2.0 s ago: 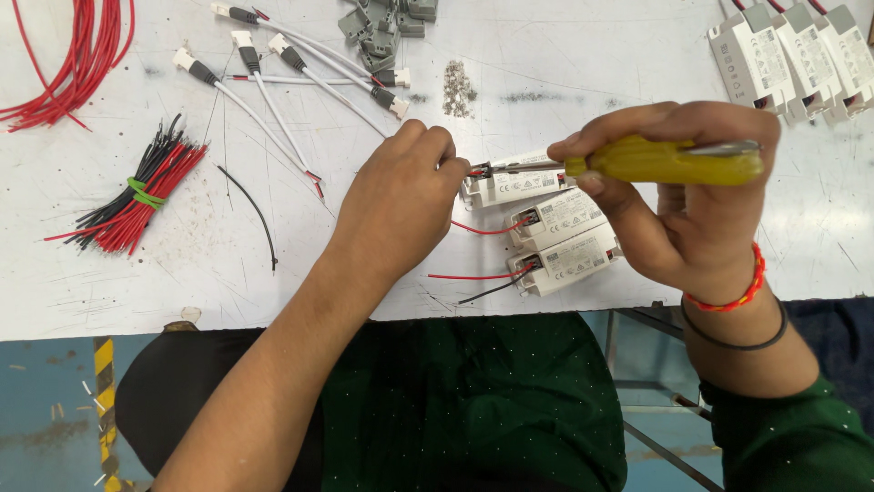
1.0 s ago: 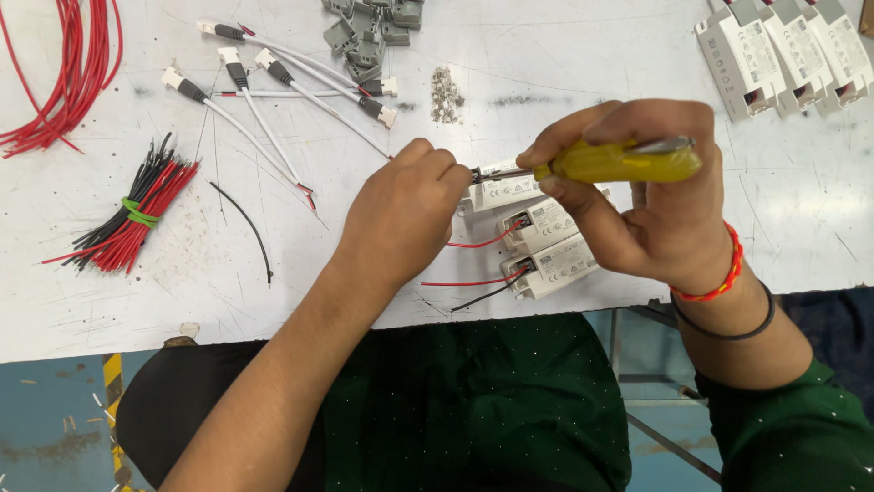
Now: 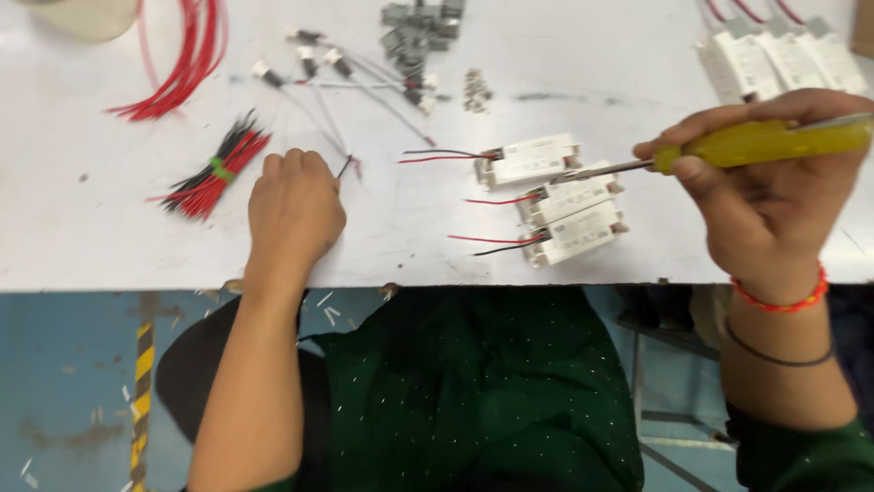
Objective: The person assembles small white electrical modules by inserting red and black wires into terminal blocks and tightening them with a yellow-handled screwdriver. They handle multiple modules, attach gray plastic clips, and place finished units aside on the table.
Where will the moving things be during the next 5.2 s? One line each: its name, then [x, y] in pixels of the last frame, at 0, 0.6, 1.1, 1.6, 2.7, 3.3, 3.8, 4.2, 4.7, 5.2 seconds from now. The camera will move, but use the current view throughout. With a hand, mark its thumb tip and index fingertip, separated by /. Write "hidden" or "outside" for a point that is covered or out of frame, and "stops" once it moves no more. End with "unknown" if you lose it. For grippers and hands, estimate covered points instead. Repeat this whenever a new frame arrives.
yellow-handled screwdriver: [703, 154] [675, 181] [675, 190] [669, 198] [661, 191] [699, 173] [672, 154] stops
white electrical module: [571, 195] [590, 201] [588, 203] [585, 205] [577, 213] [581, 185] stops
short black wire: [344, 167] hidden hidden hidden hidden hidden [508, 179] stops
gray plastic clip: hidden hidden hidden hidden hidden hidden hidden [511, 30] [598, 221] [575, 231]
left hand: [338, 177]/[320, 172] [521, 220]/[529, 213] [519, 223]/[527, 214] [522, 222]/[532, 209] [532, 221]/[538, 206] [549, 250]/[545, 226] [454, 227]/[441, 221] [555, 255]/[557, 225] [596, 238]/[601, 196] [548, 236]/[536, 225]
right hand: [692, 157]/[760, 115] [659, 192]/[713, 152] [659, 200]/[704, 156] [650, 205]/[696, 165] [638, 196]/[684, 150] [715, 204]/[756, 187] [737, 150]/[738, 134] [507, 48]/[500, 14] [617, 215]/[606, 219] [571, 248]/[576, 223]

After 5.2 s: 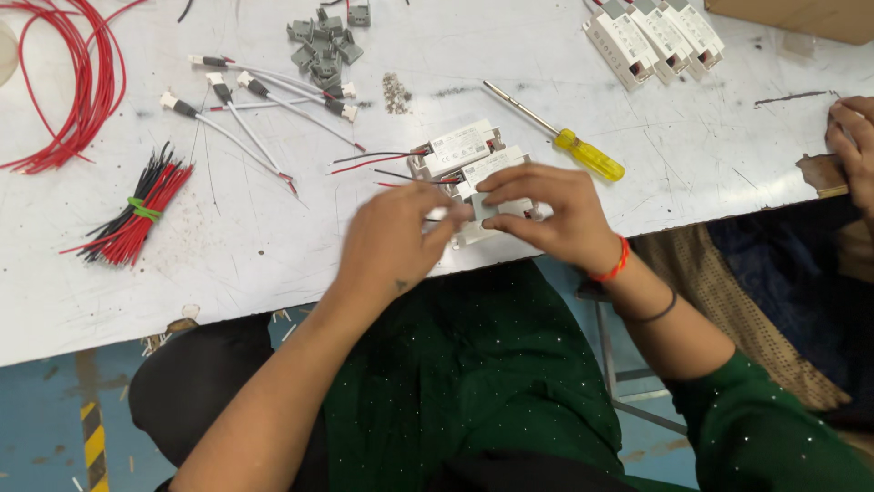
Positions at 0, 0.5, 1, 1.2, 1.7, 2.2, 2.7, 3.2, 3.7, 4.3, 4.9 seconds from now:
yellow-handled screwdriver: [556, 133] [556, 133] [556, 133] [556, 133] [556, 133] [556, 133] [521, 125] [518, 130] stops
white electrical module: [489, 169] [489, 169] [489, 169] [489, 169] [489, 169] [489, 169] [471, 190] [469, 197] [461, 208] [476, 201] [470, 217]
white electrical module: [503, 219] [485, 229] [466, 232] [466, 242] [476, 242] [649, 128] [664, 118] stops
gray plastic clip: [482, 208] [456, 224] [455, 236] [452, 249] [463, 246] [628, 105] [644, 90] stops
gray plastic clip: hidden hidden hidden hidden hidden hidden hidden [363, 38] [442, 200] [452, 203] [440, 215]
left hand: [463, 220]/[452, 214] [432, 233]/[425, 232] [459, 260]/[440, 216] [448, 266]/[435, 227] [450, 257]/[444, 231] [429, 185]/[429, 161] [401, 215]/[416, 211] [415, 224]/[414, 220] [435, 218]/[425, 176] [438, 216]/[417, 191] [419, 225]/[412, 220]
right hand: [486, 228]/[485, 203] [477, 261]/[462, 227] [465, 250]/[461, 230] [465, 264]/[461, 212] [468, 258]/[466, 221] [634, 102]/[637, 89] [516, 134]/[525, 120] [346, 57]/[349, 41] [446, 195]/[446, 190] [450, 220]/[439, 194] [464, 244]/[443, 216]

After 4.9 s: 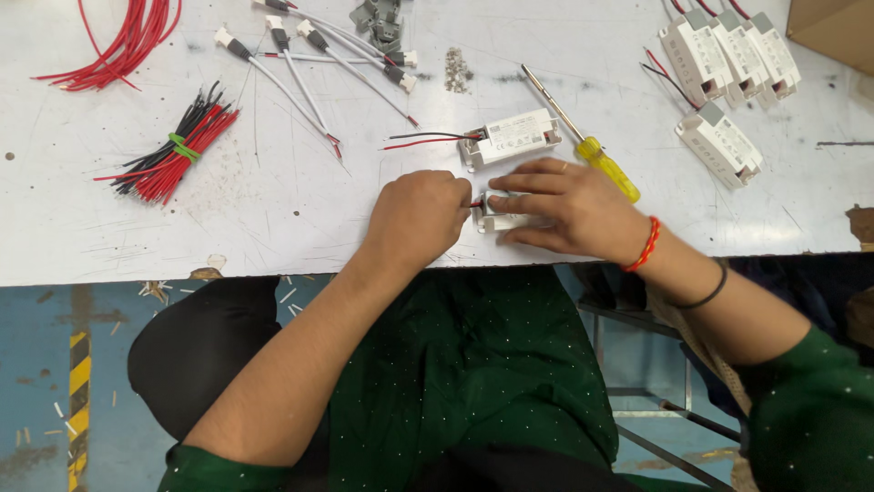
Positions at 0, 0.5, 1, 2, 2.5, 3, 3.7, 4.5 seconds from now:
yellow-handled screwdriver: [582, 137] [582, 137] [582, 137] [582, 137] [643, 167] [618, 135] [503, 77] [499, 160]
white electrical module: [512, 137] [512, 137] [512, 137] [512, 137] [533, 149] [508, 159] [499, 162] [492, 179]
white electrical module: [519, 212] [507, 214] [514, 217] [577, 237] [683, 114] [677, 120] stops
short black wire: hidden hidden hidden [656, 156] [652, 90] [648, 41] stops
gray plastic clip: [489, 205] [490, 223] [490, 225] [586, 222] [633, 153] [681, 82] stops
gray plastic clip: hidden hidden hidden hidden hidden hidden [476, 118] [471, 183]
left hand: [467, 211]/[460, 205] [490, 232]/[482, 195] [491, 231]/[482, 206] [573, 256]/[547, 228] [487, 160]/[478, 138] [454, 200]/[457, 203] [467, 146]/[453, 89] [453, 191]/[443, 184]
right hand: [513, 237]/[497, 205] [505, 239]/[505, 191] [500, 233]/[507, 199] [689, 132]/[618, 187] [645, 49]/[669, 57] [627, 144]/[620, 137] [498, 116]/[488, 111] [489, 190]/[474, 158]

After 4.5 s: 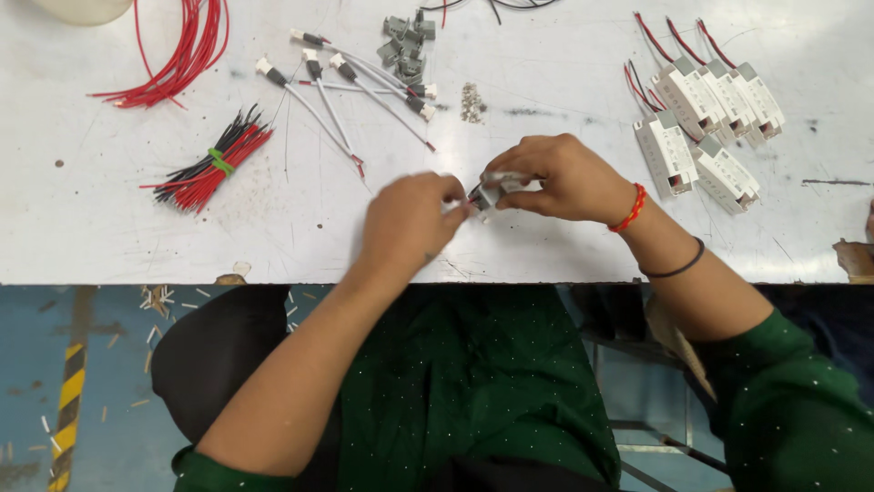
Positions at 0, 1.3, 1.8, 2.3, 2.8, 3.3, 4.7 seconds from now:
yellow-handled screwdriver: [508, 179] hidden [530, 219] [518, 194] [555, 228] [573, 147] [614, 280]
white electrical module: [503, 194] [507, 207] [498, 200] [502, 196] [501, 204] [528, 230] [513, 186]
white electrical module: [666, 154] [666, 154] [666, 154] [666, 154] [666, 154] [666, 154] [539, 205]
short black wire: [638, 85] hidden hidden hidden hidden hidden [583, 152]
gray plastic clip: [666, 119] hidden hidden hidden hidden hidden [560, 185]
gray plastic clip: [483, 197] [484, 208] [497, 202] [511, 197] [525, 191] hidden [538, 164]
left hand: [467, 205]/[457, 199] [454, 211]/[453, 205] [486, 226]/[474, 185] [486, 218]/[477, 192] [530, 238]/[493, 179] [548, 253]/[519, 210] [520, 222]/[515, 173]
right hand: [500, 204]/[487, 175] [499, 228]/[479, 205] [495, 228]/[497, 191] [497, 212]/[508, 189] [565, 165]/[528, 181] [559, 129]/[541, 185] [537, 249]/[541, 229]

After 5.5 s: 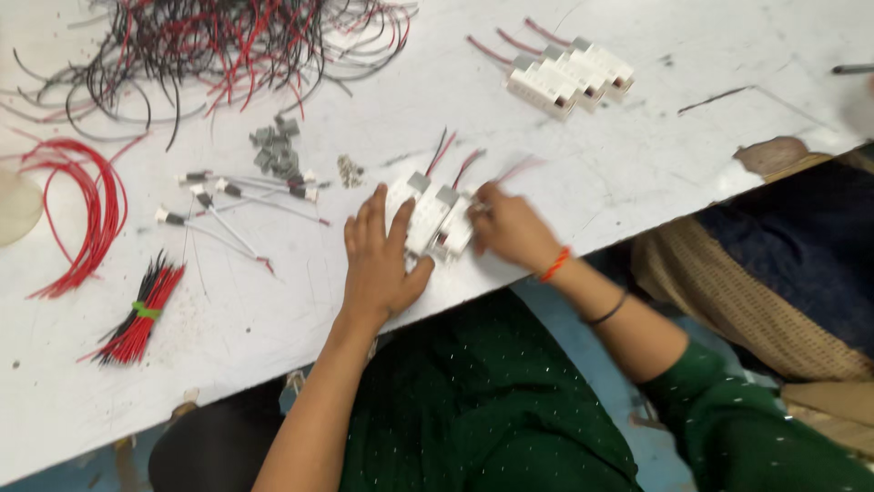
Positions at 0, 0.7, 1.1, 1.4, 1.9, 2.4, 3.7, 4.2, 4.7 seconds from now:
yellow-handled screwdriver: [481, 208] [556, 191] [482, 199] [507, 186] [500, 184] [537, 189] [480, 253] [457, 266] [451, 279]
white electrical module: [433, 216] [425, 232] [424, 242] [403, 241] stops
white electrical module: [462, 227] [434, 261] [439, 273] [429, 275] [429, 275] [429, 275] [429, 275] hidden hidden
short black wire: [464, 165] [475, 195] [474, 204] [473, 211] stops
gray plastic clip: [510, 191] [459, 250] [467, 260] [460, 263] [460, 263] [460, 263] hidden hidden hidden
gray plastic clip: [447, 195] [443, 219] [448, 232] [440, 230] stops
gray plastic clip: [418, 182] [423, 196] [435, 201] [427, 201] stops
white cable with connector: [270, 202] [270, 202] [270, 202] [270, 202] [270, 202] [265, 213] [366, 272] [380, 278] [394, 316]
left hand: [430, 256]/[408, 196] [429, 296]/[422, 216] [438, 305]/[403, 211] [391, 258]/[358, 203] [313, 241]/[310, 225] [315, 231]/[312, 226] [394, 262]/[402, 249] [406, 270]/[414, 267] [409, 265]/[423, 267]
right hand: [472, 211]/[477, 204] [542, 170]/[537, 177] [471, 228]/[468, 212] [531, 224]/[516, 171] [490, 185]/[484, 157] [528, 197]/[534, 172] [450, 248]/[441, 242] [429, 255]/[430, 263] [433, 253]/[432, 257]

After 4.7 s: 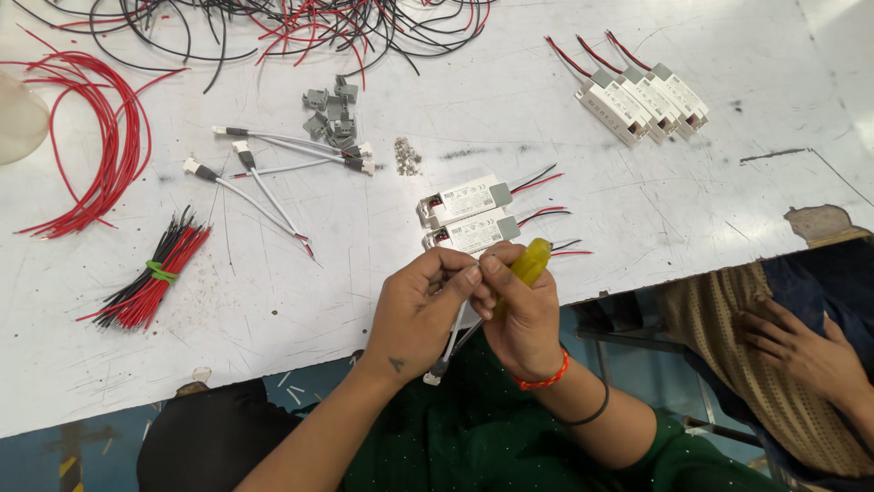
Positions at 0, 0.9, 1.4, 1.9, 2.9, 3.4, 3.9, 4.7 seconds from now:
yellow-handled screwdriver: [508, 292] [514, 273] [528, 288] [526, 290] [528, 292] [527, 293] [528, 293] [657, 245]
white electrical module: hidden [466, 278] [476, 282] [477, 285] [477, 291] [478, 292] [479, 293] [486, 288]
white cable with connector: [455, 328] [299, 269] [342, 308] [339, 299] [346, 308] [344, 319] [349, 319] [355, 323]
left hand: [473, 272]/[484, 276] [398, 251]/[395, 244] [428, 300]/[424, 294] [433, 299]/[431, 294] [438, 308]/[432, 300] [442, 312]/[432, 307] stops
right hand: [494, 260]/[491, 264] [481, 287]/[481, 259] [499, 302]/[485, 273] [502, 303]/[484, 273] [509, 306]/[486, 280] [511, 307]/[486, 280] [513, 307]/[486, 282] [618, 259]/[616, 254]

